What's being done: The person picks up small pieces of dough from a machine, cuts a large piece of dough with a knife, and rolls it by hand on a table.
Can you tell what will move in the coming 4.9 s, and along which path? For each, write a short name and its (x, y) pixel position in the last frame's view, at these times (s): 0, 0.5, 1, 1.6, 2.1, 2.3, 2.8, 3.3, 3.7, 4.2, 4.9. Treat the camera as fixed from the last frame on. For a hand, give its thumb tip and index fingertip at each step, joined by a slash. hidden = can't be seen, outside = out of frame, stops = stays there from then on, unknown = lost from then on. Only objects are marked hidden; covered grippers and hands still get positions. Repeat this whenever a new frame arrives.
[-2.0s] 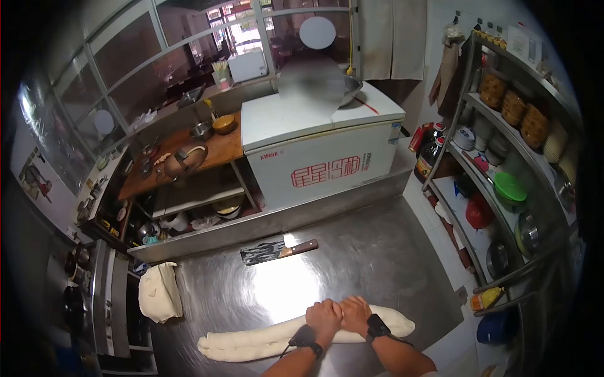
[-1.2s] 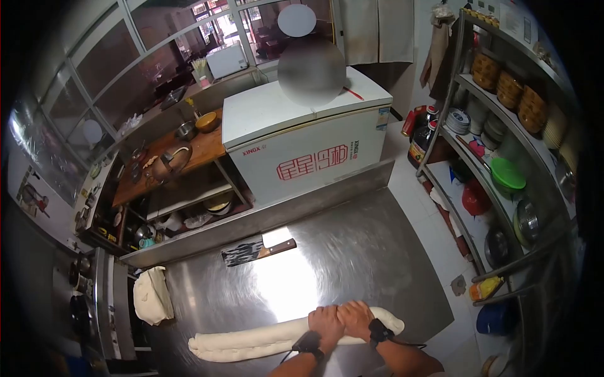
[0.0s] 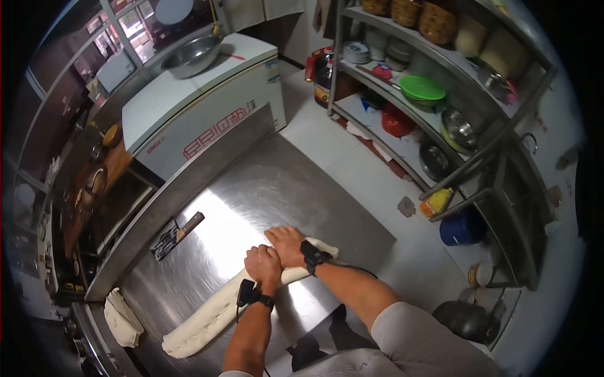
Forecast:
long dough log: (243, 286) (252, 295) (239, 294) (239, 292) (244, 300) (248, 304) (247, 288) (241, 298) (225, 307) (221, 309) (233, 336)
left hand: (268, 250)/(267, 255) (296, 267)/(291, 268) (285, 240)/(282, 247) (290, 233)/(289, 239) (315, 263)/(311, 272) (327, 270)/(320, 267) (292, 216)/(285, 219) (314, 256)/(308, 254) (277, 283)/(255, 272) (192, 343)/(180, 332) (216, 348)/(200, 337)
right hand: (274, 257)/(273, 248) (298, 275)/(297, 270) (285, 246)/(282, 234) (293, 239)/(297, 237) (319, 286)/(312, 272) (321, 279)/(317, 269) (301, 233)/(301, 221) (320, 267)/(312, 252) (312, 268)/(301, 240) (304, 260)/(292, 242) (247, 343)/(230, 316)

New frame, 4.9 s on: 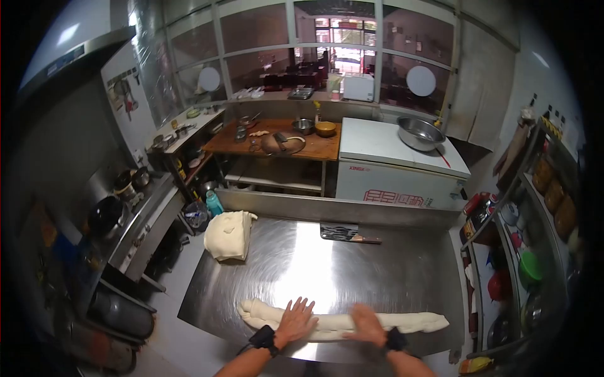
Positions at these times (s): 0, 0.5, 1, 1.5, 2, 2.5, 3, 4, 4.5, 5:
long dough log: (340, 326) (360, 325) (354, 319) (349, 329) (342, 317) (338, 323) (331, 318) (318, 317) (308, 320) (307, 319)
left hand: (314, 324)/(310, 307) (321, 323)/(317, 316) (314, 301)/(309, 303) (306, 331)/(299, 326) (301, 299)/(297, 300) (290, 317)/(286, 314) (287, 299)/(284, 300) (271, 295)/(267, 296) (264, 311)/(260, 306) (254, 298)/(251, 299)
right hand: (343, 339)/(352, 313) (317, 330)/(322, 314) (318, 304)/(319, 305) (304, 340)/(305, 335) (301, 304)/(305, 307) (288, 327)/(292, 325) (287, 305)/(290, 308) (267, 301)/(272, 305) (252, 313)/(257, 309) (255, 299)/(258, 302)

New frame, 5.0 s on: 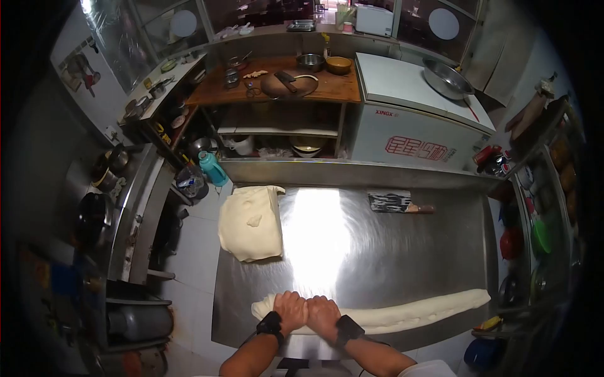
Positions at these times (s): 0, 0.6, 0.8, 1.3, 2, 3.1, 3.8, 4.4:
long dough log: (375, 320) (373, 333) (373, 328) (370, 319) (364, 317) (383, 314) (387, 309) (394, 318)
left hand: (305, 305)/(301, 306) (293, 342)/(292, 330) (289, 329)/(287, 320) (291, 285)/(288, 287) (294, 295)/(291, 298) (309, 290)/(305, 292) (322, 286)/(320, 291) (352, 318)/(347, 325)
right hand: (308, 308)/(311, 309) (290, 349)/(292, 332) (290, 331)/(291, 323) (290, 295)/(296, 293) (293, 299)/(295, 297) (313, 294)/(318, 282) (325, 295)/(326, 285) (339, 328)/(343, 324)

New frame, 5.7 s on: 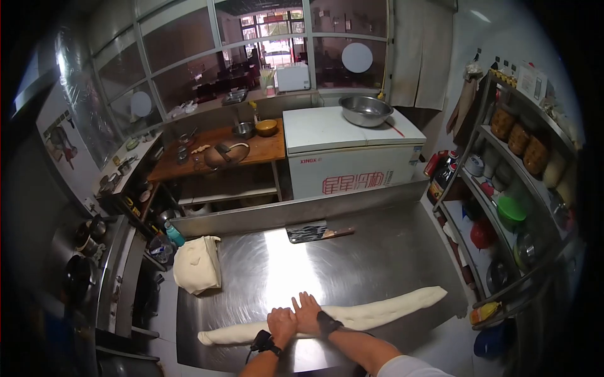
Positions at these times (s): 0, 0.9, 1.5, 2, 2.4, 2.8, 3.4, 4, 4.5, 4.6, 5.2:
long dough log: (330, 319) (339, 315) (341, 314) (343, 327) (335, 316) (339, 317) (341, 311) (358, 325) (353, 308) (355, 311) (371, 299)
left hand: (291, 312)/(289, 314) (311, 309)/(309, 309) (331, 306)/(329, 307) (347, 315)/(345, 314) (347, 300)/(345, 300) (354, 303)/(351, 301) (359, 290)/(358, 292) (389, 311)/(386, 309) (376, 284)/(374, 283) (383, 294)/(381, 293) (389, 283)/(386, 282)
right hand: (295, 323)/(299, 312) (313, 309)/(317, 299) (332, 314)/(333, 311) (350, 331)/(353, 327) (348, 310)/(350, 307) (355, 311)/(357, 304) (361, 297)/(360, 294) (389, 320)/(389, 317) (379, 285)/(378, 275) (388, 296)/(388, 288) (392, 288)/(392, 285)

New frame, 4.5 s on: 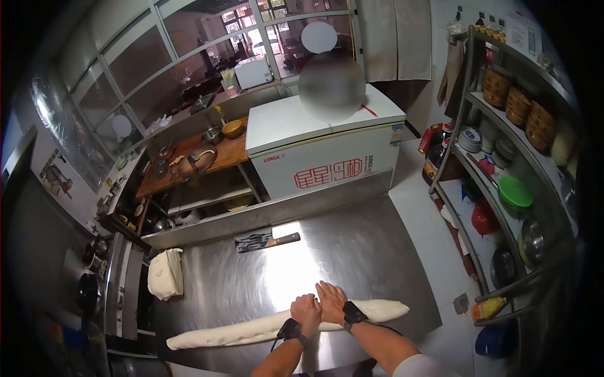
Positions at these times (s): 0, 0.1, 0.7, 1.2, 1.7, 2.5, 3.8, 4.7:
long dough log: (286, 323) (285, 328) (307, 316) (311, 336) (300, 320) (300, 322) (293, 327) (292, 323)
left hand: (316, 300)/(315, 298) (322, 312)/(321, 310) (333, 299)/(332, 296) (361, 334)/(357, 328) (353, 289)/(351, 290) (369, 290)/(368, 290) (389, 316)/(388, 307) (394, 295)/(387, 288)
right hand: (317, 302)/(318, 290) (324, 316)/(327, 306) (335, 305)/(337, 301) (359, 340)/(360, 335) (353, 290)/(355, 286) (369, 294)/(374, 291) (387, 318)/(390, 303) (393, 295)/(389, 284)

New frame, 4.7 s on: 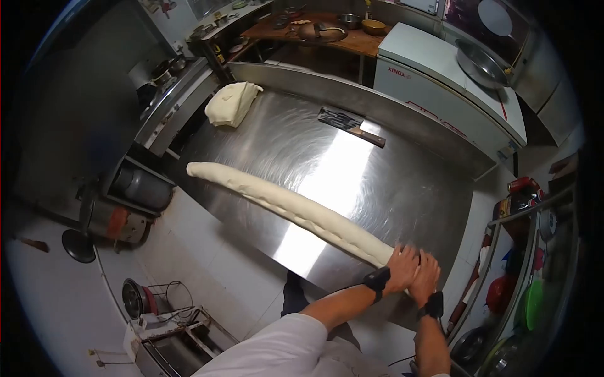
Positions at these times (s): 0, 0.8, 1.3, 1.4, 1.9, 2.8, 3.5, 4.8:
long dough log: (316, 217) (275, 198) (258, 201) (262, 209) (272, 215) (256, 201) (264, 195) (241, 191)
left hand: (416, 269)/(415, 258) (218, 187)/(219, 159) (201, 178)/(206, 167) (201, 185)/(211, 167) (230, 200)/(236, 185) (229, 183)/(232, 172) (245, 163)/(242, 166) (199, 173)/(203, 169)
right hand: (414, 268)/(420, 256) (326, 244)/(345, 212) (339, 257)/(345, 230) (323, 261)/(341, 227) (226, 210)/(238, 186) (223, 185)/(230, 179) (241, 169)/(246, 174) (195, 175)/(203, 167)

